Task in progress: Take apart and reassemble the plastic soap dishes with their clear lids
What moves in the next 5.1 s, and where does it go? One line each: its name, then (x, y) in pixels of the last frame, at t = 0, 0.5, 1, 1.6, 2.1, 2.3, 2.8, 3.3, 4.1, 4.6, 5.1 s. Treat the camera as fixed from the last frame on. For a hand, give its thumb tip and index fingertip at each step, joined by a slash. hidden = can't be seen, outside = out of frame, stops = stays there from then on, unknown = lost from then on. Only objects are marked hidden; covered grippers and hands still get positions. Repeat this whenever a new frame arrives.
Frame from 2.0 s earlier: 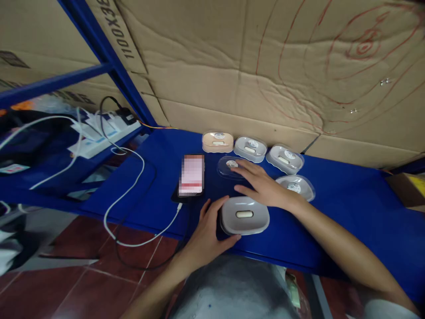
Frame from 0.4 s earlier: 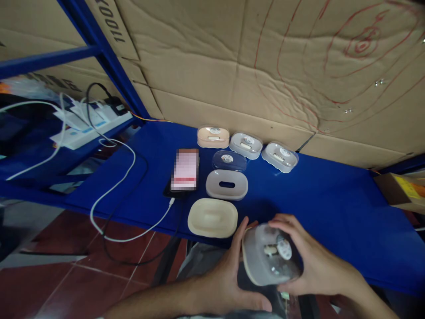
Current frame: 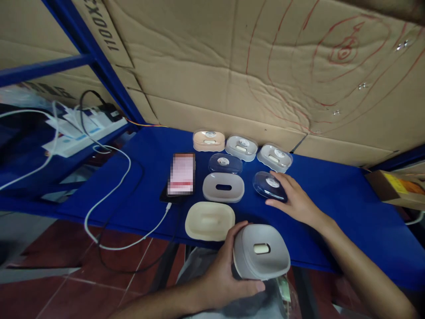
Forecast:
clear soap dish lid with sticker: (226, 163) (226, 163) (226, 163) (226, 163) (226, 163) (226, 163) (226, 163) (226, 163) (226, 163) (226, 163) (223, 171)
gray slotted soap dish tray: (223, 187) (223, 187) (223, 187) (223, 187) (223, 187) (223, 187) (223, 187) (223, 187) (216, 188) (210, 220) (214, 220)
cream soap dish base: (210, 221) (210, 221) (210, 221) (210, 221) (210, 220) (212, 224) (218, 233) (221, 236) (212, 227) (211, 225) (214, 223)
clear soap dish lid with sticker: (269, 185) (263, 174) stops
gray slotted soap dish tray: (262, 251) (259, 249) (274, 225) (267, 198) stops
cream soap dish base: (258, 256) (256, 253) (258, 255) (264, 242) (263, 232) (267, 233) stops
left hand: (264, 296)/(244, 224) (262, 298)/(244, 223) (264, 299)/(246, 224) (262, 278)/(258, 239) (217, 242)/(223, 219) (207, 250)/(219, 234) (188, 244)/(181, 218) (190, 233)/(202, 223) (190, 229)/(197, 215) (188, 222)/(199, 211) (191, 220)/(201, 211)
right hand: (268, 202)/(271, 173) (271, 216)/(265, 186) (280, 249)/(270, 212) (274, 233)/(266, 209) (269, 254)/(259, 234) (242, 262)/(233, 242) (234, 258)/(225, 259) (230, 273)/(225, 275) (223, 209)/(218, 198) (223, 247)/(211, 232) (223, 188)/(220, 169)

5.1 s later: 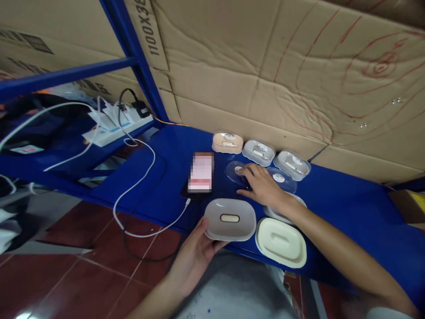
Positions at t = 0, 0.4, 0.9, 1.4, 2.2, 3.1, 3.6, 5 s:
clear soap dish lid with sticker: (239, 173) (237, 195) (230, 216) (230, 218) (235, 165) stops
gray slotted soap dish tray: (230, 220) (230, 218) (229, 220) (229, 222) (235, 168) stops
cream soap dish base: (230, 222) (230, 221) (229, 225) (229, 225) (235, 170) stops
clear soap dish lid with sticker: (281, 180) (281, 180) (281, 180) (281, 180) (281, 180) (281, 180) (281, 180) (255, 211)
gray slotted soap dish tray: (289, 207) (289, 207) (289, 207) (289, 207) (280, 203) (284, 206) (256, 215) (255, 214)
cream soap dish base: (281, 242) (281, 242) (281, 242) (281, 242) (281, 242) (272, 230) (258, 217) (255, 218)
left hand: (209, 217)/(217, 210) (207, 216)/(217, 208) (203, 218)/(217, 206) (206, 221)/(215, 206) (219, 226)/(230, 211) (266, 253)/(253, 208) (245, 215)/(246, 203) (234, 203)/(241, 199)
right hand: (239, 189)/(237, 170) (244, 217)/(234, 187) (242, 241)/(228, 213) (242, 242)/(229, 213) (284, 221)/(279, 208) (294, 229)/(289, 219) (259, 241)/(251, 228) (254, 236)/(253, 202)

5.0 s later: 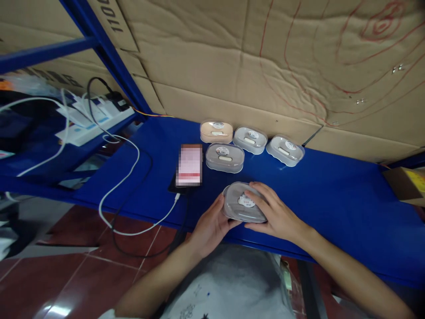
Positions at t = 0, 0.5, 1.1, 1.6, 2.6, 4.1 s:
clear soap dish lid with sticker: (246, 201) (246, 199) (265, 176) (265, 176) (249, 215) (270, 169)
gray slotted soap dish tray: (246, 205) (245, 203) (264, 178) (264, 178) (248, 218) (240, 209)
cream soap dish base: (245, 208) (244, 206) (264, 180) (264, 180) (248, 220) (239, 215)
gray soap dish with clear lid: (286, 151) (286, 151) (285, 148) (300, 173) (287, 161) (285, 152)
left hand: (224, 195)/(232, 190) (224, 194)/(233, 189) (232, 208)/(236, 189) (242, 220)/(251, 209) (244, 241)/(247, 201) (243, 231)/(232, 191)
right hand: (246, 225)/(244, 192) (247, 224)/(244, 191) (281, 174)/(277, 155) (297, 187)/(307, 176) (289, 178)/(290, 161) (245, 236)/(236, 212)

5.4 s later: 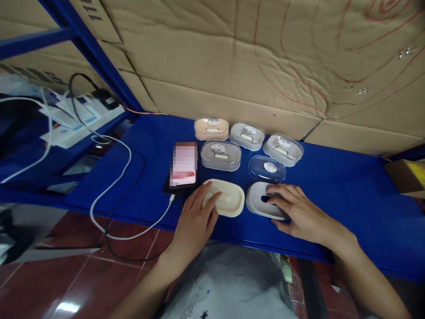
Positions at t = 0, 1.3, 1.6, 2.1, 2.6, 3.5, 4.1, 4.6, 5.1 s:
clear soap dish lid with sticker: (267, 168) (267, 168) (267, 168) (267, 168) (267, 168) (261, 187) (244, 210) stops
gray slotted soap dish tray: (266, 199) (257, 189) (257, 189) (261, 182) (236, 207) (243, 214) stops
cream soap dish base: (224, 198) (246, 230) (239, 221) (225, 208) (236, 211) (243, 216) stops
left hand: (212, 207)/(222, 194) (244, 264)/(223, 202) (228, 223)/(233, 199) (209, 200)/(218, 192) (222, 206)/(233, 197) (224, 203)/(237, 200) (220, 201)/(236, 199) (224, 201)/(243, 201) (221, 198)/(245, 200)
right hand: (275, 218)/(266, 206) (254, 265)/(244, 221) (268, 254)/(253, 200) (269, 199)/(263, 187) (244, 235)/(237, 219) (265, 207)/(263, 180) (250, 239)/(242, 205) (256, 240)/(245, 204) (255, 243)/(243, 207)

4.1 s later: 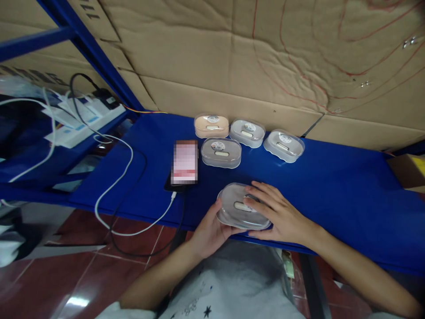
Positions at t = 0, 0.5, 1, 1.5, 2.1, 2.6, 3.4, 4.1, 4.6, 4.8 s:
clear soap dish lid with sticker: (221, 152) (221, 152) (221, 152) (221, 152) (221, 152) (221, 152) (221, 152) (218, 151) (224, 168) (224, 157)
gray slotted soap dish tray: (221, 154) (221, 154) (221, 154) (221, 154) (221, 154) (221, 154) (221, 154) (219, 154) (228, 196) (230, 196)
cream soap dish base: (221, 156) (221, 156) (221, 156) (221, 156) (221, 156) (221, 156) (221, 156) (219, 156) (228, 198) (231, 198)
clear soap dish lid with sticker: (244, 205) (249, 206) (247, 206) (250, 210) (266, 167) (270, 167) (271, 169) (278, 165) stops
gray slotted soap dish tray: (244, 208) (248, 210) (246, 210) (249, 212) (265, 170) (269, 170) (270, 171) (277, 168) stops
cream soap dish base: (243, 211) (247, 213) (246, 212) (248, 215) (264, 172) (269, 172) (270, 173) (276, 170) stops
left hand: (221, 198)/(237, 196) (224, 197)/(243, 197) (222, 194)/(246, 196) (226, 200)/(245, 197) (213, 201)/(218, 188) (223, 209)/(232, 207) (226, 210)/(234, 210) (223, 213)/(232, 212) (229, 210)/(224, 188) (234, 214)/(233, 195)
right hand: (251, 234)/(242, 201) (257, 235)/(246, 200) (256, 238)/(243, 202) (260, 234)/(248, 200) (255, 179)/(252, 153) (267, 180)/(269, 158) (268, 182)/(275, 160) (225, 174)/(217, 149) (236, 184)/(227, 164) (228, 167)/(223, 153)

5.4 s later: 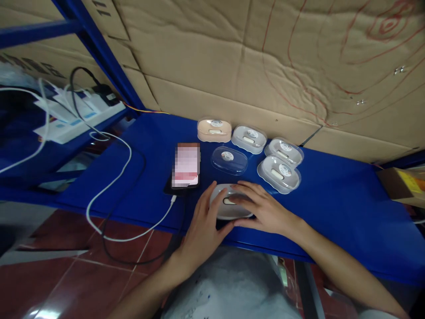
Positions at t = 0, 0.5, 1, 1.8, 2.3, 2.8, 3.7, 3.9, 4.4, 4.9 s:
clear soap dish lid with sticker: (229, 159) (229, 159) (229, 159) (229, 159) (229, 159) (229, 159) (225, 155) (227, 159) (225, 198) (227, 204)
gray slotted soap dish tray: (230, 201) (232, 202) (234, 185) (231, 179) (232, 179) (234, 200) (226, 199) (228, 201) (229, 202) (228, 206)
cream soap dish base: (230, 205) (230, 205) (237, 213) (251, 233) (243, 226) (218, 216) (225, 203) (227, 205) (228, 206) (228, 210)
left hand: (233, 218)/(226, 188) (233, 219)/(222, 186) (225, 230)/(232, 211) (244, 261)/(234, 227) (232, 220)/(238, 214) (208, 196)/(225, 193) (211, 195)/(220, 186) (214, 196)/(223, 189) (206, 190)/(227, 188) (208, 192)/(227, 191)
right hand: (235, 227)/(229, 202) (236, 221)/(229, 203) (247, 192)/(237, 185) (255, 214)/(243, 202) (232, 193)/(226, 182) (244, 224)/(230, 206) (226, 170)/(224, 152) (229, 176)/(224, 155) (244, 217)/(232, 192) (243, 222)/(232, 204)

